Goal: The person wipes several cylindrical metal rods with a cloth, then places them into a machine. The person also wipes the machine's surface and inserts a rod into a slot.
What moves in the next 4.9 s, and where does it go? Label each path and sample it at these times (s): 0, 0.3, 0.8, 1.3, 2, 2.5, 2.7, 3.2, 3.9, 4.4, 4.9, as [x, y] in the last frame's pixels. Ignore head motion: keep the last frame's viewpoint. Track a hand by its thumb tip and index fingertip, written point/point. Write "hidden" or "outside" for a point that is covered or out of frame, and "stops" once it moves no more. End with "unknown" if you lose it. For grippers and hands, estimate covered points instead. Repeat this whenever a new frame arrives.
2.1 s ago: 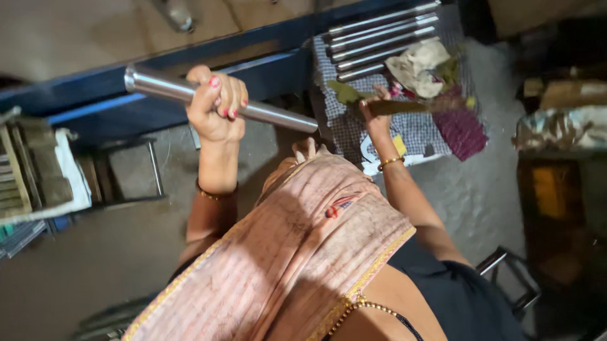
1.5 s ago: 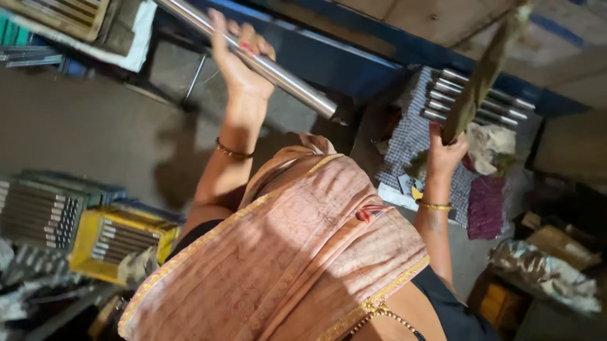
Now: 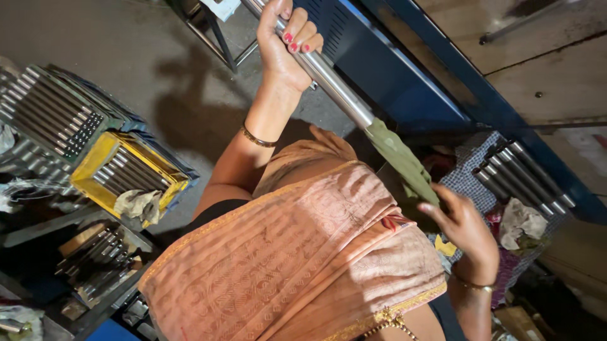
shiny steel tube: [303, 53] [303, 60] [346, 85] [402, 105] [396, 182] [384, 166] [378, 157] [337, 113] [386, 139] [373, 137] [363, 148]
olive green cloth swab: [400, 161] [416, 170] outside [484, 84] [452, 206] [449, 224] [448, 230] [425, 225] [485, 220] stops
left hand: outside/[283, 19] [281, 6]/[284, 33] [364, 64]/[357, 75] [386, 127]/[378, 119] [390, 188]/[393, 175] [390, 187]/[395, 172] [387, 180]/[388, 164] [355, 120]/[356, 114] [387, 149]/[388, 137] [363, 145]/[368, 135] [355, 157]/[362, 144]
right hand: [423, 207]/[432, 188] [484, 202]/[469, 202] [428, 139]/[403, 120] [487, 109]/[471, 87] [482, 201]/[477, 203] unknown

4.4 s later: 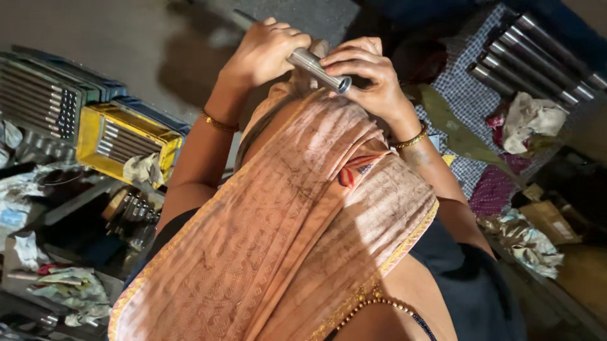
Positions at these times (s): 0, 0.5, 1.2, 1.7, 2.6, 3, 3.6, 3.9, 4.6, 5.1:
shiny steel tube: [294, 54] [286, 72] [284, 84] [265, 22] [284, 64] [281, 60] [251, 47] [256, 46] [253, 46] outside
left hand: [296, 65]/[298, 51] [290, 83]/[297, 64] [313, 89]/[318, 73] outside/[239, 6] [291, 30]/[297, 45] [281, 21]/[284, 38] [236, 0]/[251, 9] [245, 6]/[269, 12] [238, 9]/[259, 10] [250, 50]/[247, 48]
right hand: [327, 91]/[329, 72] [299, 99]/[298, 69] [279, 107]/[274, 72] [341, 80]/[359, 29] [267, 99]/[269, 65] [274, 97]/[274, 66] [260, 94]/[256, 76] [268, 88]/[250, 79] [260, 102]/[242, 69] [282, 50]/[285, 39]

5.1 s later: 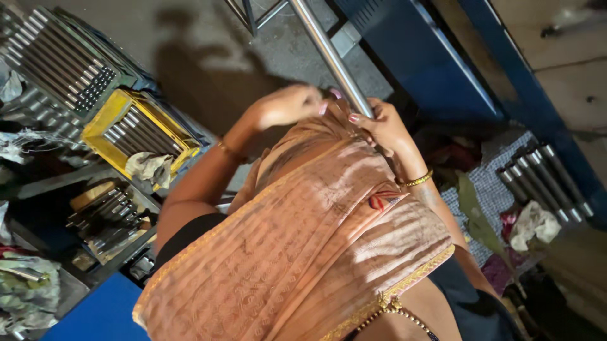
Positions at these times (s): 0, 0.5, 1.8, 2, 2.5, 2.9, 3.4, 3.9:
shiny steel tube: [334, 62] [332, 9] outside outside outside outside outside hidden
left hand: [323, 108]/[316, 104] [312, 123]/[325, 114] [249, 25]/[250, 36] [241, 7]/[239, 17] [254, 75]/[252, 73] [255, 158]/[272, 155] [242, 165]/[260, 164] [238, 69]/[243, 55]
right hand: [350, 118]/[352, 109] [346, 52]/[351, 51] outside outside outside outside outside outside

